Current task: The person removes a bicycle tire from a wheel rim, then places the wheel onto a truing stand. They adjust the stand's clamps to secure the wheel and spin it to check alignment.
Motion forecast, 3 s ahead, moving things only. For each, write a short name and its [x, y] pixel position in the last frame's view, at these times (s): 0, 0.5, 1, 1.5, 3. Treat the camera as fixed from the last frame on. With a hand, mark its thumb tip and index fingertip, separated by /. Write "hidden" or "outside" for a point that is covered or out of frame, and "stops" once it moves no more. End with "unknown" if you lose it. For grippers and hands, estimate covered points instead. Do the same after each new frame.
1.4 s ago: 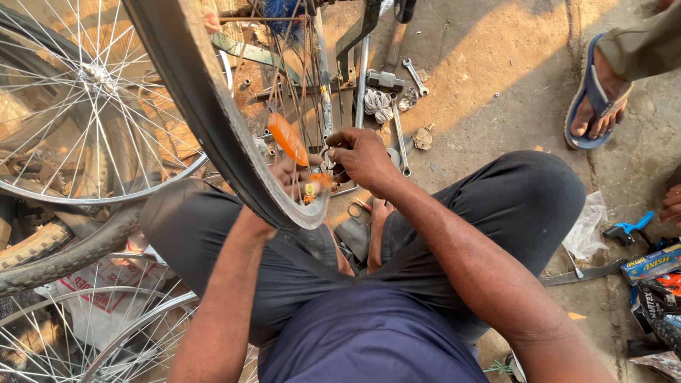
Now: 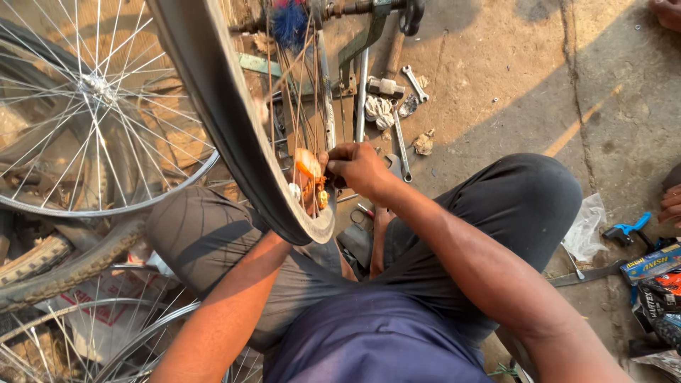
black-rimmed bicycle wheel with orange reflector: [255, 101] [262, 108] [255, 56] outside outside
left hand: [324, 162]/[322, 174] [317, 165]/[327, 169] [244, 211]/[281, 164] [190, 26]/outside [174, 23]/[179, 18]
right hand: [330, 167]/[322, 161] [338, 196]/[329, 162] [318, 175]/[296, 146] [273, 7]/outside [234, 41]/outside

